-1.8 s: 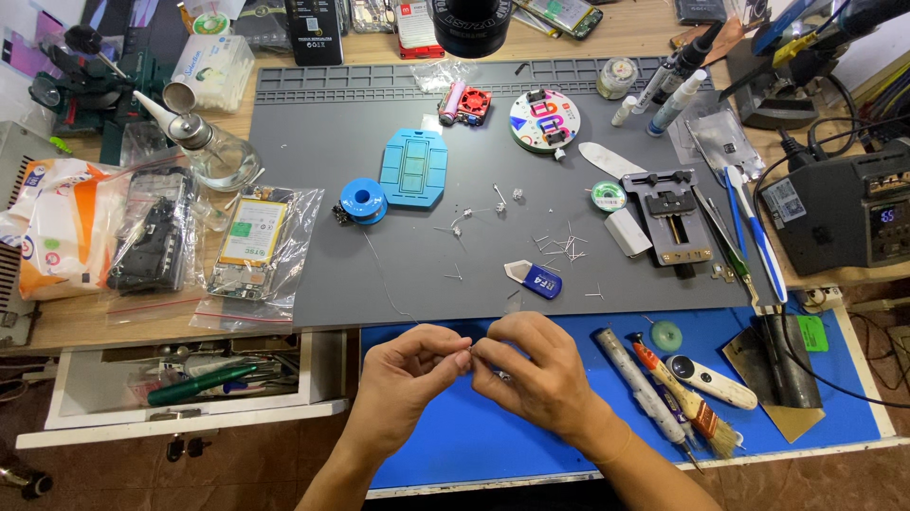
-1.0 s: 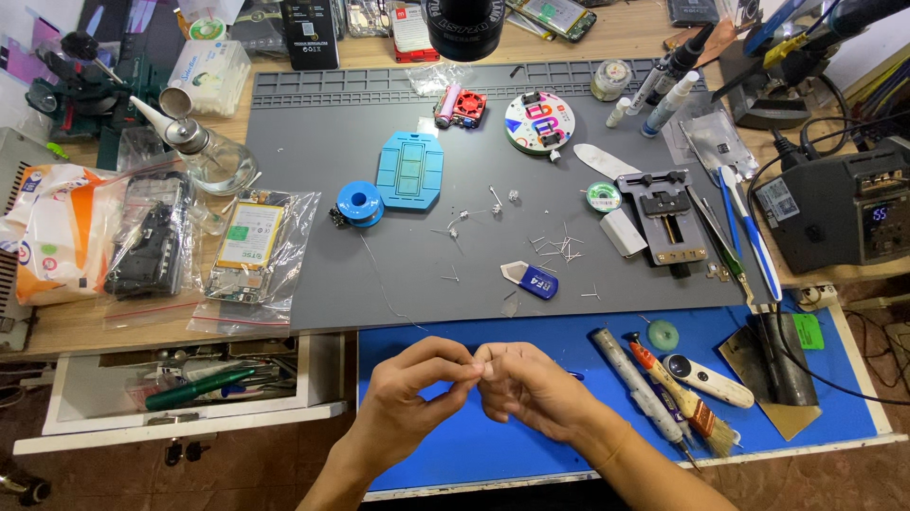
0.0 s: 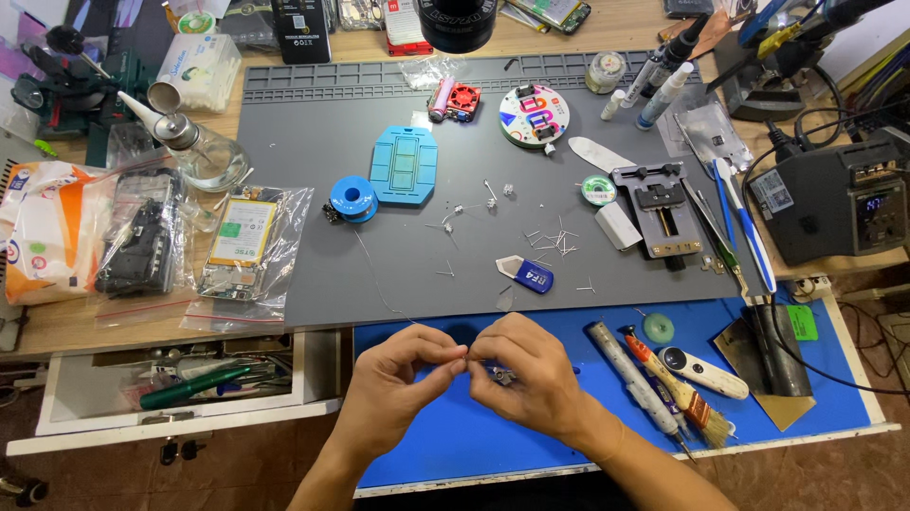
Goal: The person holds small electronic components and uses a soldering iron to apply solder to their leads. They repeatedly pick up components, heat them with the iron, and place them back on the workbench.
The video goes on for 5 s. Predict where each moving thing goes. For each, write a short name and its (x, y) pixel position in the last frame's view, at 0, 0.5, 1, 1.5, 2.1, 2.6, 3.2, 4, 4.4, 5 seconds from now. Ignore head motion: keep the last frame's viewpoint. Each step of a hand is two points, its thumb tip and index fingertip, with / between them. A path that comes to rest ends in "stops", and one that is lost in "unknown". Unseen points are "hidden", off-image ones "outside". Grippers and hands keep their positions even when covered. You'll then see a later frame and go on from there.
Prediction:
small white component with wire leads: (466, 355) (467, 351) (464, 368) (472, 373) (459, 354) (468, 358) (466, 347) (458, 346) (462, 348) (463, 354)
left hand: (461, 366)/(465, 359) (460, 363)/(466, 351) (465, 380)/(473, 356) (468, 382)/(473, 366) (451, 356)/(461, 349) (463, 360)/(475, 355) (454, 357)/(467, 335) (444, 350)/(454, 339) (462, 360)/(462, 342) (457, 362)/(466, 346)
right hand: (469, 357)/(475, 360) (473, 359)/(479, 366) (475, 372)/(483, 376) (478, 376)/(479, 381) (476, 362)/(480, 346) (473, 357)/(480, 361) (478, 343)/(484, 356) (478, 352)/(471, 349) (473, 350)/(469, 347) (472, 365)/(472, 349)

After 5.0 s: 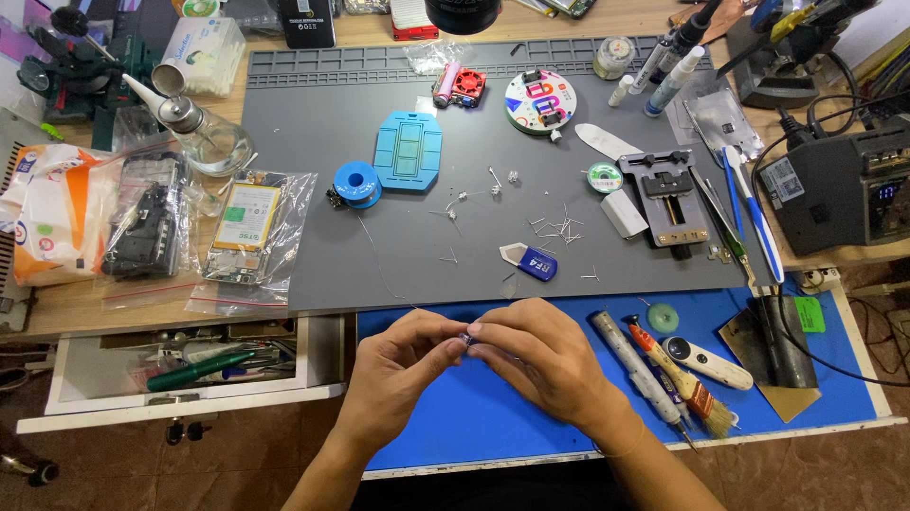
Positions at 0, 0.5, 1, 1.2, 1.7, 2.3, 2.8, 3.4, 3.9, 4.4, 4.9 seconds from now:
small white component with wire leads: (466, 338) (469, 344) (465, 355) (456, 345) (447, 337) (458, 356) (466, 339) (464, 334) (469, 338) (464, 346) (466, 349)
left hand: (460, 345)/(469, 330) (458, 347)/(468, 336) (457, 361)/(465, 350) (449, 348)/(457, 338) (440, 337)/(454, 328) (452, 344)/(459, 361) (441, 327)/(471, 324) (460, 345)/(467, 325) (464, 350)/(465, 331) stops
right hand: (475, 348)/(476, 332) (477, 349)/(491, 337) (476, 359)/(474, 360) (478, 357)/(477, 339) (483, 337)/(482, 321) (491, 355)/(470, 345) (496, 348)/(482, 336) (488, 348)/(475, 334) (476, 346)/(483, 338) stops

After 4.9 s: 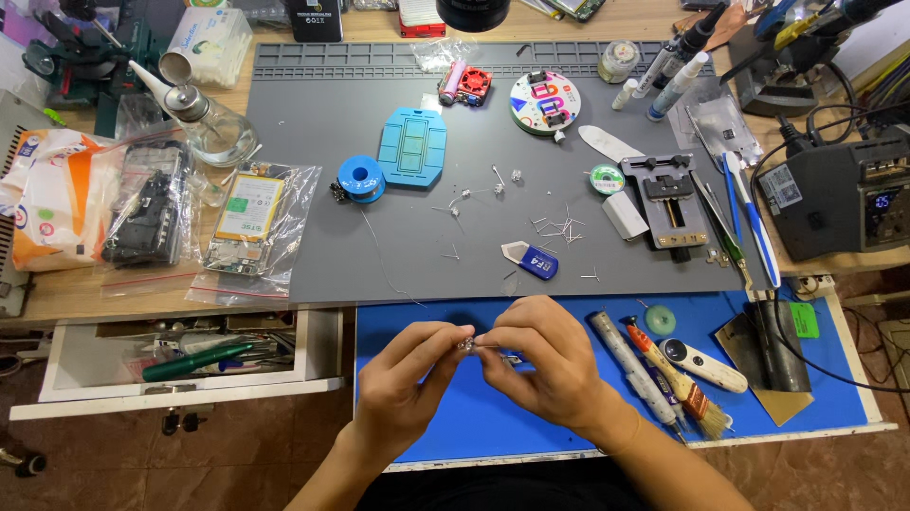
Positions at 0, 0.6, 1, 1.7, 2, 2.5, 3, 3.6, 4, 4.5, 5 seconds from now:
small white component with wire leads: (468, 343) (471, 336) (472, 341) (463, 328) (469, 328) (476, 331) (459, 319) (465, 324) (467, 325) (461, 321) (455, 325)
left hand: (462, 349)/(466, 326) (463, 345)/(467, 328) (463, 354)/(469, 335) (456, 334)/(463, 317) (460, 339)/(469, 321) (465, 343)/(473, 328) (451, 323)/(461, 308) (459, 331)/(468, 317) (460, 331)/(471, 318) (460, 337)/(461, 312) (449, 337)/(455, 322)
right hand: (481, 347)/(485, 338) (476, 346)/(481, 339) (476, 342)/(484, 344) (483, 327)/(476, 311) (472, 338)/(479, 333) (477, 338)/(482, 348) (475, 326)/(477, 308) (467, 333)/(474, 330) (470, 329)/(477, 339) (473, 326)/(471, 339) (474, 337)/(467, 325)

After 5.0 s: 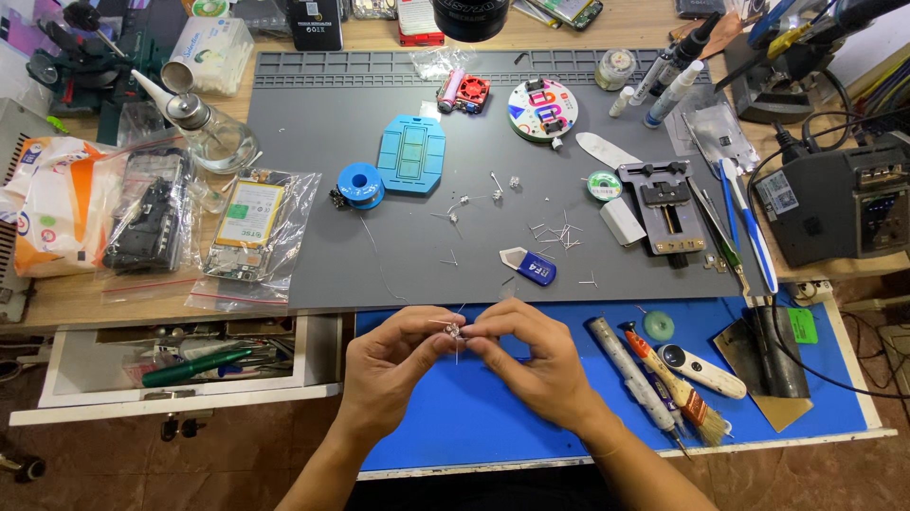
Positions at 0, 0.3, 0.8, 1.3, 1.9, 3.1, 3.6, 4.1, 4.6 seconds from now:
small white component with wire leads: (454, 331) (452, 330) (450, 333) (452, 333) (477, 344) (494, 332) (505, 342) (496, 317) (482, 288)
left hand: (448, 343)/(453, 328) (448, 345)/(450, 325) (443, 344)/(445, 326) (443, 341)/(445, 328) (473, 348)/(481, 342) (492, 341)/(497, 321) (500, 352)/(507, 333) (481, 336)/(484, 296) (420, 308)/(418, 291)
right hand: (472, 343)/(465, 331) (465, 339)/(464, 336) (461, 345)/(465, 344) (460, 348)/(462, 349) (499, 342)/(494, 342) (543, 352)/(535, 343) (525, 352)/(524, 358) (520, 328)/(513, 330) (503, 296)/(500, 292)

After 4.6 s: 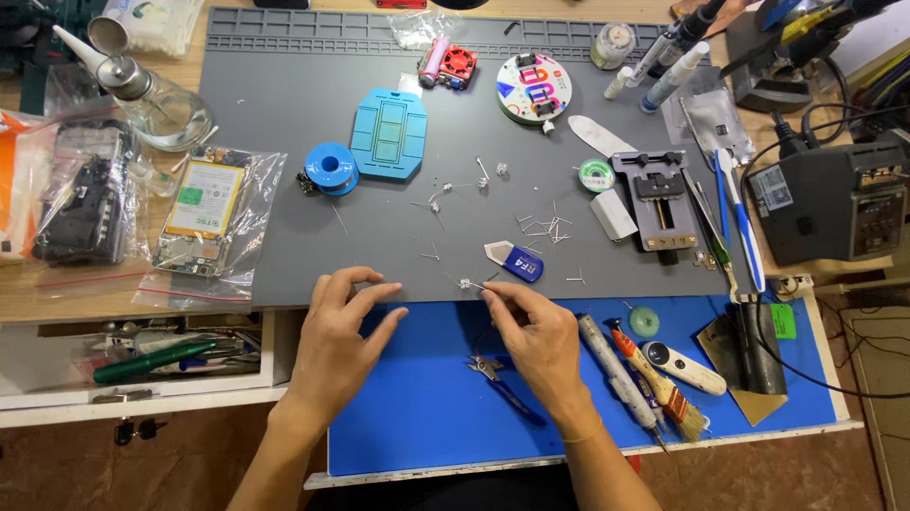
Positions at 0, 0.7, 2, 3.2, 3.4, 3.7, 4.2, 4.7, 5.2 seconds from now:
blue solder spool: (331, 169) (331, 169) (357, 193) stops
thin solder wire strand: (350, 244) (353, 243) (416, 247) stops
left hand: (398, 306)/(396, 288) (390, 300)/(392, 301) (424, 308)/(443, 289) (454, 299)/(458, 292) stops
right hand: (488, 294)/(484, 289) (543, 296)/(542, 281) outside (532, 312)/(541, 299) (530, 312)/(540, 299) (527, 310)/(537, 299) stops

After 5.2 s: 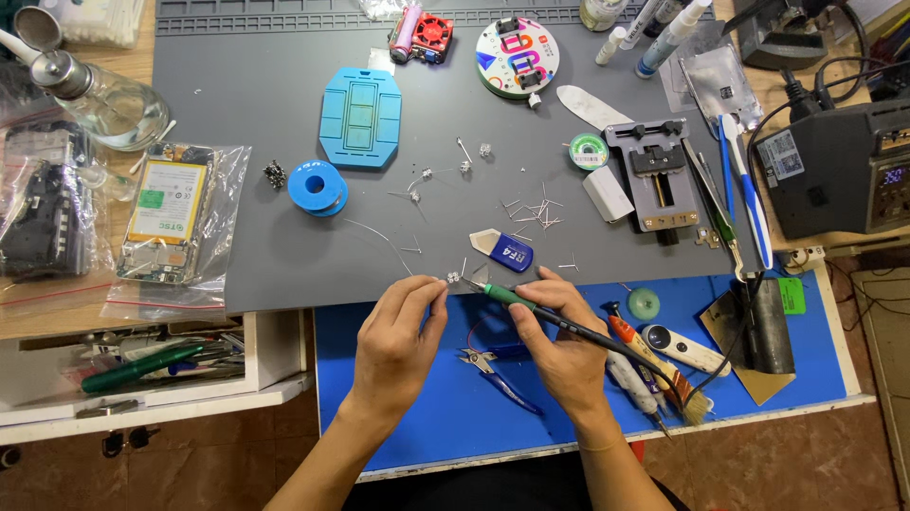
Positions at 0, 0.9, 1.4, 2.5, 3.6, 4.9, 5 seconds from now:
green-grip soldering iron: (543, 312) (537, 315) (540, 313) (526, 315) stops

